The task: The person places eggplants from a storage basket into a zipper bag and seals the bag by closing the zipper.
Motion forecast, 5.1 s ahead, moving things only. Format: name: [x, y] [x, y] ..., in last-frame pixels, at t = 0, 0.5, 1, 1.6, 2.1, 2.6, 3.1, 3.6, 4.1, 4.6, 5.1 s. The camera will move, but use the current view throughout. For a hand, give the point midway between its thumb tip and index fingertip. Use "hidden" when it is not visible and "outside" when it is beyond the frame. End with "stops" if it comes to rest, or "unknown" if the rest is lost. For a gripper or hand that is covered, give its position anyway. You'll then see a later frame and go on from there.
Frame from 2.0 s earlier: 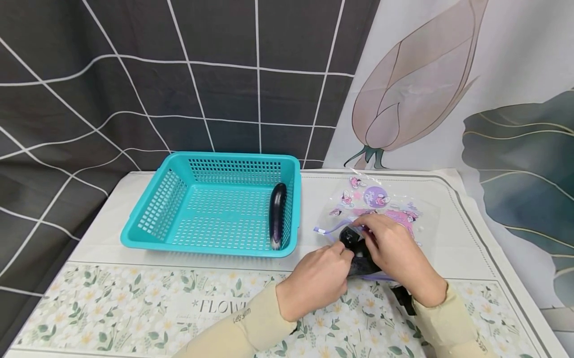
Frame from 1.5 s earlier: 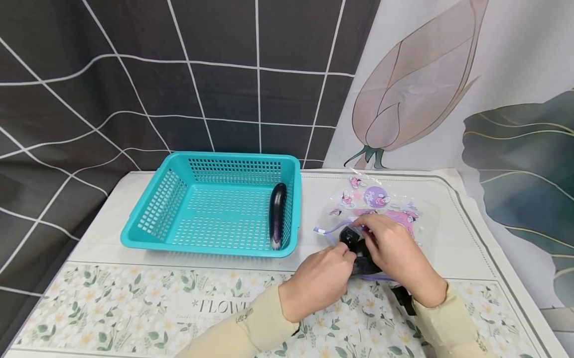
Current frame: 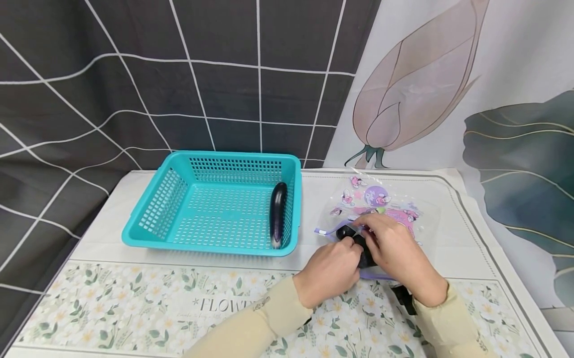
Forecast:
left hand: [361, 262] [360, 258] [360, 253] [363, 251] [364, 252] [363, 252] [356, 252] [343, 238] [324, 230] [304, 221] [289, 215]

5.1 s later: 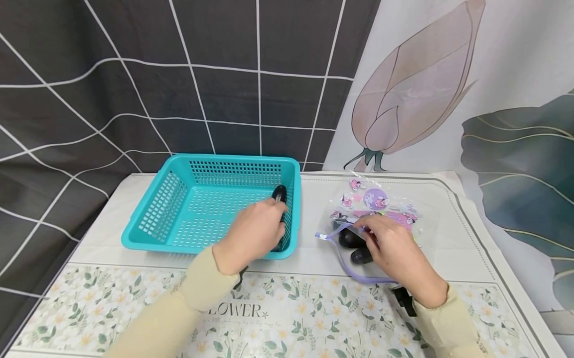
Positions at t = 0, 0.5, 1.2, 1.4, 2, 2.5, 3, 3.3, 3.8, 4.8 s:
long glossy purple eggplant: [280, 197] [280, 197] [280, 197] [280, 197] [279, 214] [277, 215] [273, 213] [270, 211] [267, 208] [264, 203]
left hand: [288, 218] [276, 216] [270, 225] [270, 227] [278, 234] [277, 234] [273, 228] [269, 227] [267, 225] [260, 222]

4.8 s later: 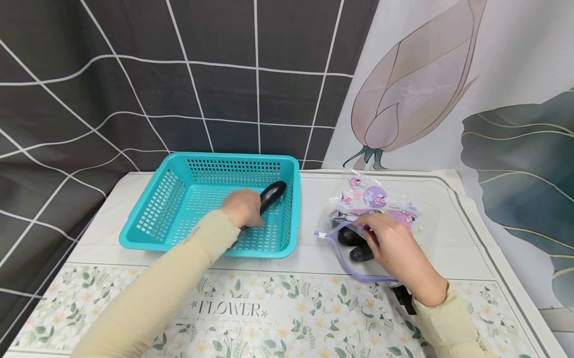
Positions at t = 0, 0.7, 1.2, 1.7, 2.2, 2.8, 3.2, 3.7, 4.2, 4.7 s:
long glossy purple eggplant: [262, 204] [257, 196] [260, 200] [264, 204] [272, 215] [287, 229] [295, 236] [308, 251] [322, 260] [330, 261]
left hand: [259, 221] [255, 217] [254, 221] [254, 224] [261, 233] [275, 243] [282, 251] [293, 270] [302, 283] [310, 285]

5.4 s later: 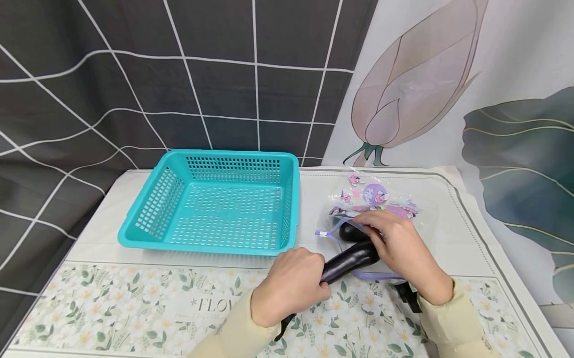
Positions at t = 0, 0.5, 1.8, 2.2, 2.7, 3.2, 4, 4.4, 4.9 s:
long glossy purple eggplant: [339, 265] [344, 264] [355, 263] [359, 263] [364, 262] [369, 260] [372, 258] stops
left hand: [322, 286] [326, 286] [335, 277] [334, 279] [334, 279] [338, 281] [347, 272] [350, 268] [356, 262]

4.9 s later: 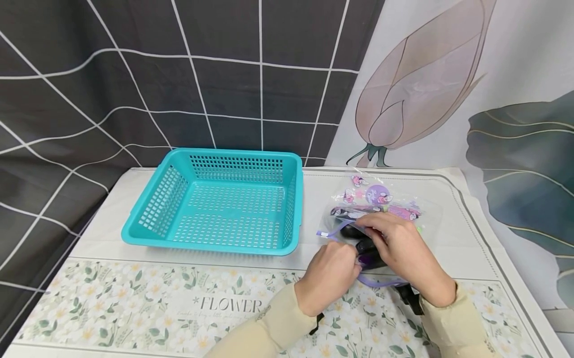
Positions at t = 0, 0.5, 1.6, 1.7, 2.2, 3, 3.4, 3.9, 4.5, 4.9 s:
long glossy purple eggplant: [378, 258] [379, 257] [380, 256] [380, 256] [380, 257] [405, 242] stops
left hand: [359, 263] [357, 265] [363, 261] [363, 261] [361, 263] [342, 240] [333, 231] [330, 234] [327, 235] [326, 237]

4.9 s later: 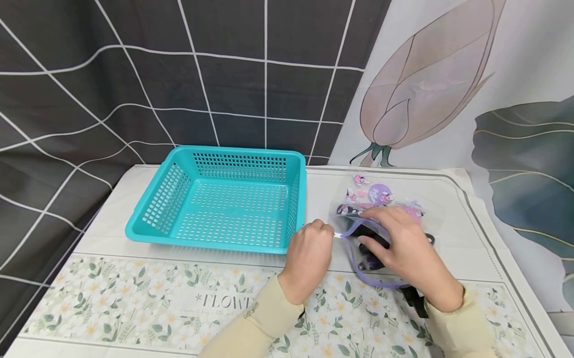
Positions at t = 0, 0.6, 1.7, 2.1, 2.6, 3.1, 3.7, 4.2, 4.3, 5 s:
left hand: [330, 237] [329, 243] [329, 251] stops
right hand: [365, 230] [342, 244] [340, 244] [341, 245] [344, 244] [349, 243] [351, 243] [354, 243] stops

